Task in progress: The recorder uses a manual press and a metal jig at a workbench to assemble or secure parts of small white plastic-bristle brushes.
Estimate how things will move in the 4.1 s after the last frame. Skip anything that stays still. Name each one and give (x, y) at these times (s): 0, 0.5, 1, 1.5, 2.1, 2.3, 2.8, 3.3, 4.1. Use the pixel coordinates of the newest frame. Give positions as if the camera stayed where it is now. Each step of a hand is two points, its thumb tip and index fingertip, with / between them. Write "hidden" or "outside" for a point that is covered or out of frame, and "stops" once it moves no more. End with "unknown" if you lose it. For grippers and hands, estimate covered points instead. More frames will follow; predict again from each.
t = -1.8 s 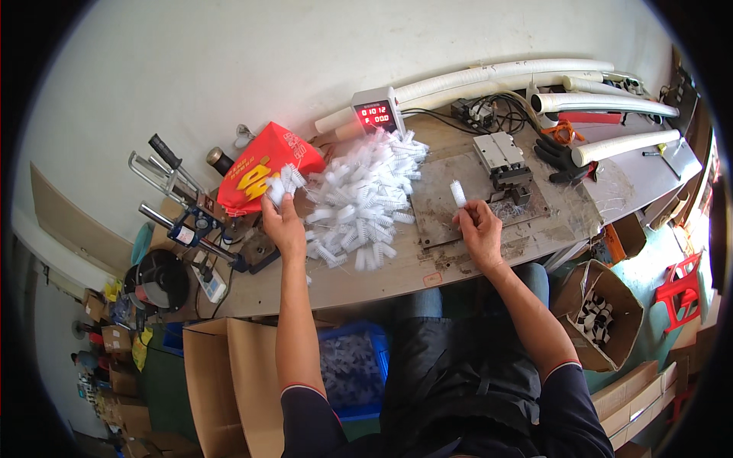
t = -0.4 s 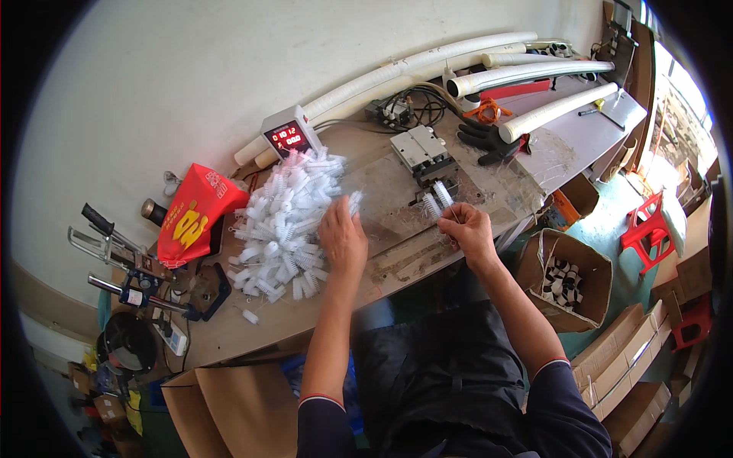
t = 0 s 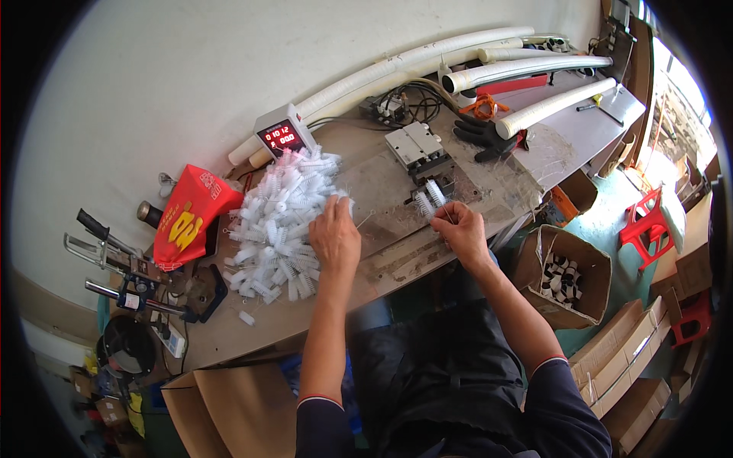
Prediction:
white bristle brush: (435, 192) (409, 208) (455, 216) (455, 216) (455, 215) (456, 215) (447, 206) (438, 193) (441, 188)
white bristle brush: (425, 204) (399, 216) (385, 211) (403, 236) (400, 246) (399, 247) (405, 254) stops
white bristle brush: (345, 203) (346, 238) stops
left hand: (348, 213)/(344, 200) (406, 215)/(405, 210) (397, 214)/(386, 206) (410, 238)/(408, 225) (413, 245)/(407, 235) (410, 246)/(406, 237) (420, 247)/(412, 236) (411, 194)/(405, 190) (405, 192)/(400, 191)
right hand: (432, 220)/(436, 218) (413, 234)/(418, 234) (431, 228)/(440, 230) (432, 228)/(441, 223) (450, 231)/(457, 217) (454, 234)/(461, 222) (456, 225)/(459, 223) (448, 207)/(452, 206) (448, 201)/(454, 204)

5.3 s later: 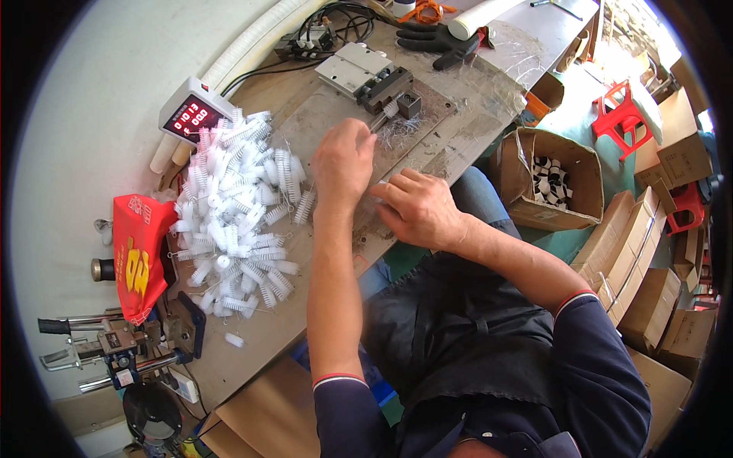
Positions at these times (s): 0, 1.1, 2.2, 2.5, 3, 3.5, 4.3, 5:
white bristle brush: (391, 109) (388, 121) (312, 114) (317, 105) (328, 107) (355, 116) (342, 113) (298, 131)
white bristle brush: (374, 203) (406, 168) (400, 117) (399, 113) (394, 111) (391, 111) (396, 115) (391, 135)
left hand: (372, 136)/(363, 136) (359, 141)/(357, 139) (334, 133)/(326, 117) (337, 132)/(314, 110) (335, 129)/(336, 119) (373, 139)/(364, 136) (352, 135)/(355, 136) (384, 150)/(385, 131)
right hand: (383, 210)/(383, 196) (425, 183)/(433, 175) (413, 131)/(419, 130) (414, 127)/(420, 129) (409, 120)/(417, 125) (408, 124)/(416, 127) (415, 120)/(410, 110) (406, 130)/(400, 127)

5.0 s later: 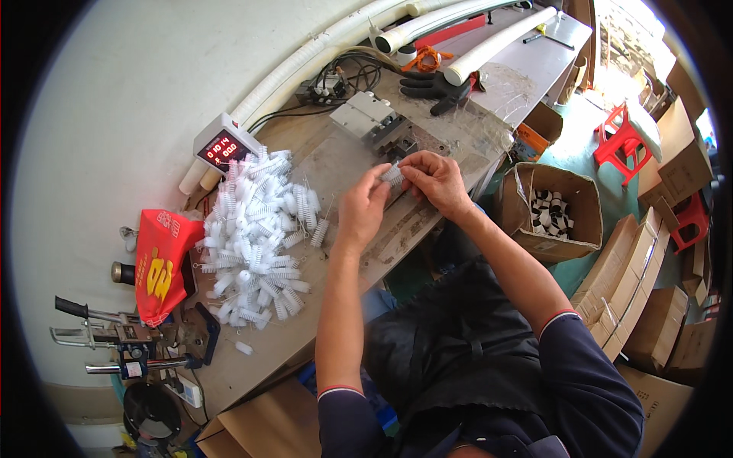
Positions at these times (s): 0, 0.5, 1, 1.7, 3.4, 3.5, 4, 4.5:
white bristle brush: (314, 170) (284, 182) (269, 188) (320, 164) (393, 167) (391, 165) (376, 171) (384, 176)
white bristle brush: (320, 232) (331, 229) (343, 225) (401, 158) (401, 159) (398, 158) (391, 162) (395, 167)
left hand: (385, 188)/(387, 172) (294, 191)/(277, 181) (284, 193)/(265, 185) (320, 178)/(308, 165) (385, 178)/(383, 170) (382, 178)/(381, 166) (367, 184)/(365, 175) (375, 188)/(375, 179)
right hand: (404, 171)/(400, 168) (362, 202)/(354, 196) (365, 230)/(362, 225) (415, 170)/(419, 170) (412, 164)/(415, 165) (411, 164)/(414, 165) (405, 165)/(403, 156) (406, 170)/(404, 170)

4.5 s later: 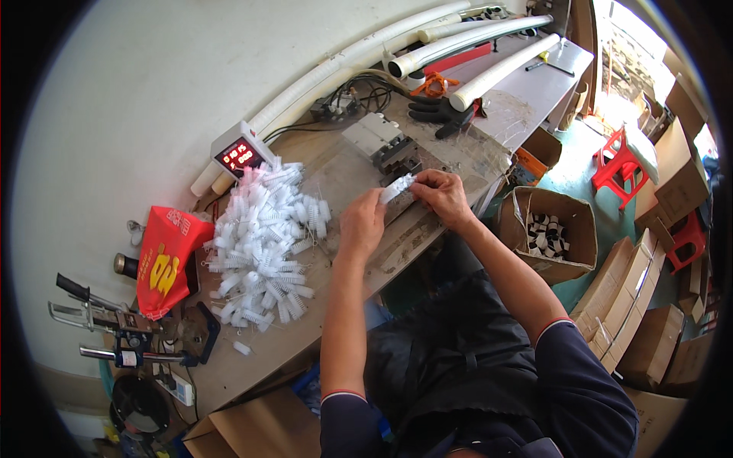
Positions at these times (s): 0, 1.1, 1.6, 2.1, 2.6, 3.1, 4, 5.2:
white bristle brush: (392, 191) (281, 203) (298, 183) (310, 180) (317, 179) (322, 176) (396, 187) (295, 195)
white bristle brush: hidden (331, 210) (414, 184) (413, 173) (412, 171) (412, 171) (405, 178) hidden
left hand: (382, 202)/(383, 193) (291, 202)/(289, 195) (305, 190)/(301, 183) (314, 190)/(312, 183) (319, 188)/(316, 182) (324, 186)/(319, 182) (384, 198)/(383, 188) (320, 185)/(325, 183)
right hand: (412, 187)/(410, 187) (349, 209)/(345, 204) (430, 199)/(433, 198) (425, 184)/(428, 184) (425, 182)/(428, 184) (425, 181)/(428, 184) (416, 181)/(421, 183) (377, 212)/(376, 207)

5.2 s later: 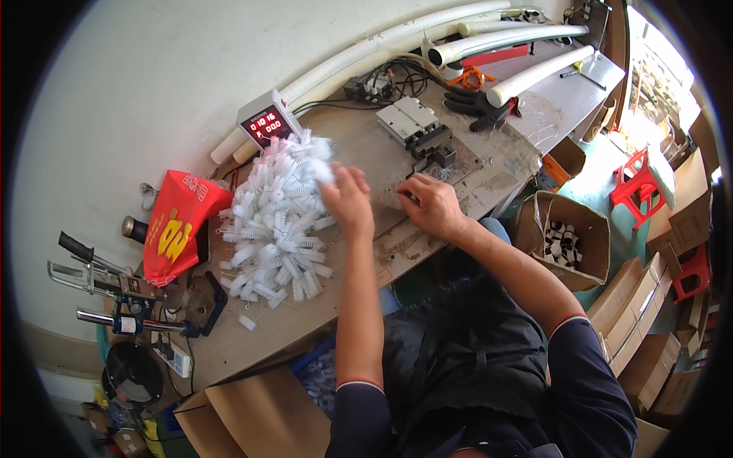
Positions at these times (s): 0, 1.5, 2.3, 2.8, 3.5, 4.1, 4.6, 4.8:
white bristle brush: (321, 172) (322, 177) (336, 163) (412, 163) (418, 164) (320, 172) (279, 207) (280, 206)
left hand: (348, 164)/(353, 162) (335, 174)/(334, 172) (346, 170)/(333, 162) (403, 177)/(399, 169) (401, 180)/(403, 168) (335, 166)/(342, 162) (296, 193)/(306, 189) (297, 192)/(306, 187)
right hand: (404, 197)/(404, 192) (447, 176)/(450, 178) (444, 168)/(447, 170) (444, 172)/(449, 175) (444, 173)/(446, 173) (369, 192)/(377, 191) (341, 199)/(356, 197) (349, 194)/(363, 193)

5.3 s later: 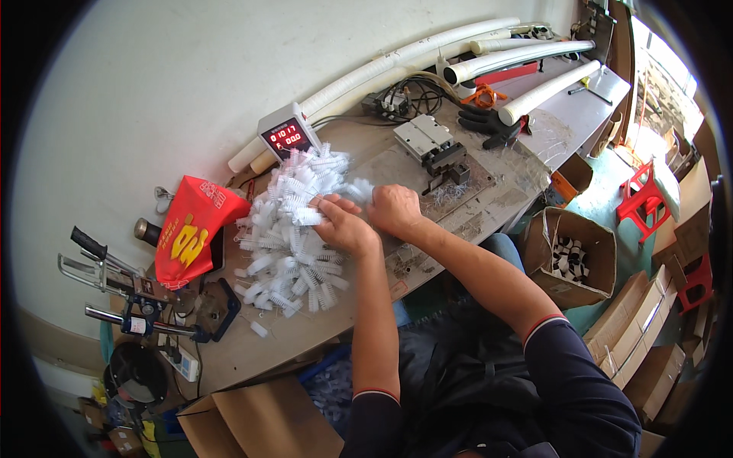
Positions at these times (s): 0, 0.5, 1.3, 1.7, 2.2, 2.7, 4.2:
white bristle brush: (304, 213) (309, 209) (326, 198) (423, 179) (375, 172) (373, 173) (384, 172)
white bristle brush: (363, 189) (390, 199) (440, 194) (439, 196) (454, 183) stops
white bristle brush: hidden (375, 204) (446, 205) (441, 204) (435, 220) stops
left hand: (320, 202)/(328, 196) (324, 199)/(330, 192) (343, 190)/(345, 186) (426, 196)/(428, 195) (390, 185)/(391, 181) (390, 184)/(386, 177) (386, 190)/(384, 181)
right hand: (371, 205)/(381, 205) (396, 215)/(400, 214) (458, 215)/(456, 211) (453, 217)/(451, 210) (468, 199)/(466, 195) (467, 196)/(465, 194) (461, 194)/(463, 195)

